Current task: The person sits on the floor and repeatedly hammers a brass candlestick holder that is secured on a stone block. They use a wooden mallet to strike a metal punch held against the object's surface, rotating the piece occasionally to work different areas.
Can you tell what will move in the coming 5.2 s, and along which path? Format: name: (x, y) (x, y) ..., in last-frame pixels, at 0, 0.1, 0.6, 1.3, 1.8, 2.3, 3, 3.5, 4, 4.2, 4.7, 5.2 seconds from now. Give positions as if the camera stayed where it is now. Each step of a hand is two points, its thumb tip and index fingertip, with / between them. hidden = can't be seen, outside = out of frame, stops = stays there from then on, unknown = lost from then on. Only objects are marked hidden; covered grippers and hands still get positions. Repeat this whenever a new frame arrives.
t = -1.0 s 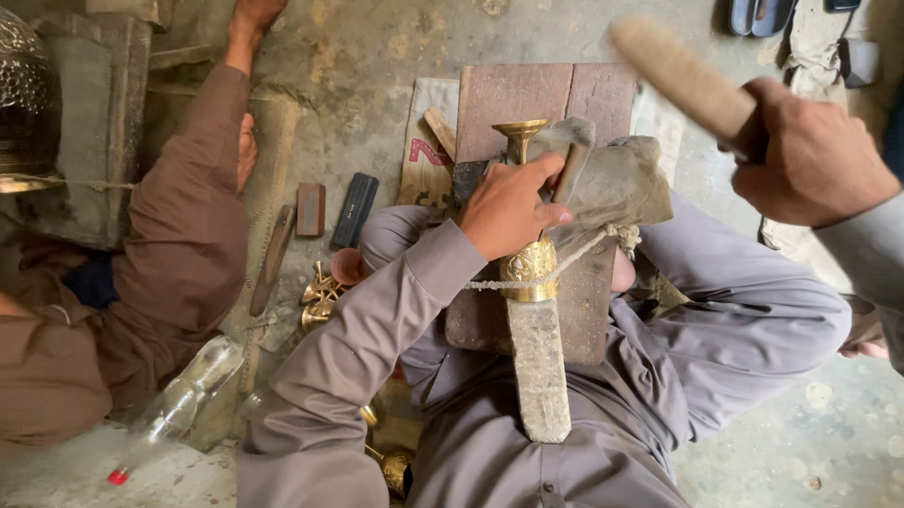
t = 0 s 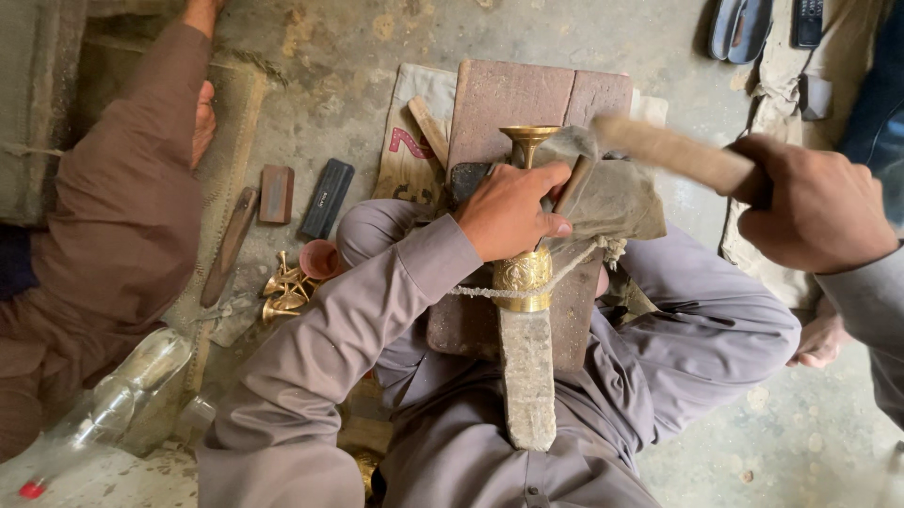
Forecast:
flat wooden mallet stick: (689, 159) (719, 124) (686, 178) (706, 160) (713, 128) (673, 140) (676, 95) (701, 118) (719, 124) (694, 158) (726, 143) (734, 141)
metal punch: (572, 188) (573, 190) (572, 196) (570, 200) (560, 199) (538, 191) (532, 197) (557, 203) (559, 210) (558, 213) (561, 216) (561, 226)
left hand: (568, 229)/(554, 201) (574, 226)/(559, 193) (571, 233)/(565, 196) (566, 240)/(566, 197) (562, 238)/(562, 194) (541, 226)/(535, 206) (538, 233)/(528, 213) (560, 241)/(542, 218) (562, 249)/(544, 229) (560, 250)/(549, 229) (559, 254)/(562, 226) (560, 263)/(554, 235)
right hand: (751, 212)/(735, 157) (738, 204)/(738, 150) (760, 228)/(748, 165) (767, 231)/(755, 178) (745, 211)/(741, 158) (743, 194)/(729, 148) (734, 194)/(725, 138) (741, 197)/(738, 145) (748, 215)/(759, 154) (752, 223)/(754, 166) (758, 227)/(754, 166) (777, 234)/(751, 171)

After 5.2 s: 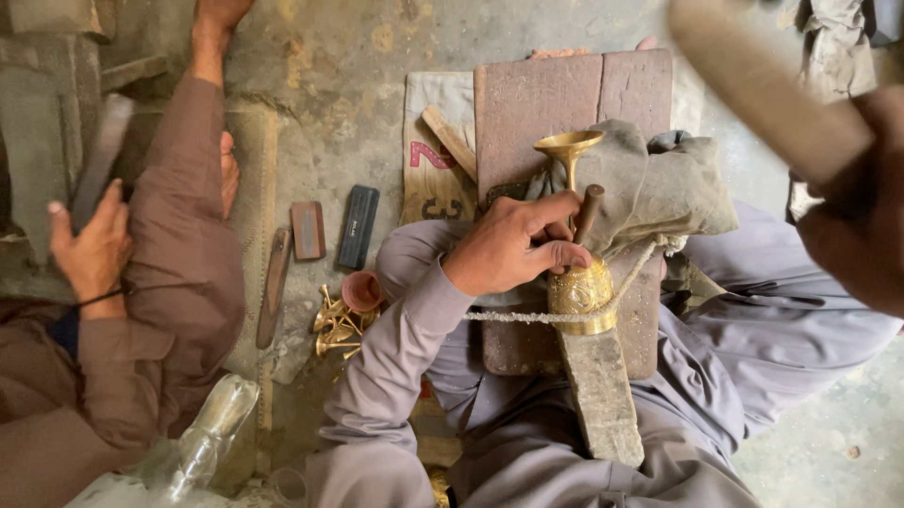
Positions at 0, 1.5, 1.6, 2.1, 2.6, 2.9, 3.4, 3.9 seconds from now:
flat wooden mallet stick: (774, 96) (820, 268) (808, 269) (788, 227) (616, 187) (627, 185) (613, 192) (593, 206)
metal punch: (586, 217) (541, 96) (522, 119) (519, 231) (537, 239) (537, 245) hidden hidden
engraved brass goblet-shaped holder: (578, 262) (556, 236) (558, 240) (554, 255) stops
left hand: (590, 258)/(579, 228) (545, 124)/(531, 109) (539, 135)/(525, 102) (557, 233)/(528, 225) (564, 242)/(541, 239) (561, 244)/(541, 241) (564, 250)/(543, 254) (561, 255)/(543, 256)
right hand: (836, 195)/(798, 128) (828, 340)/(849, 292) (822, 339)/(841, 289) (830, 274)/(840, 219) (731, 162)/(726, 120) (740, 159)/(697, 119) (739, 166)/(691, 123) (749, 198)/(693, 135)

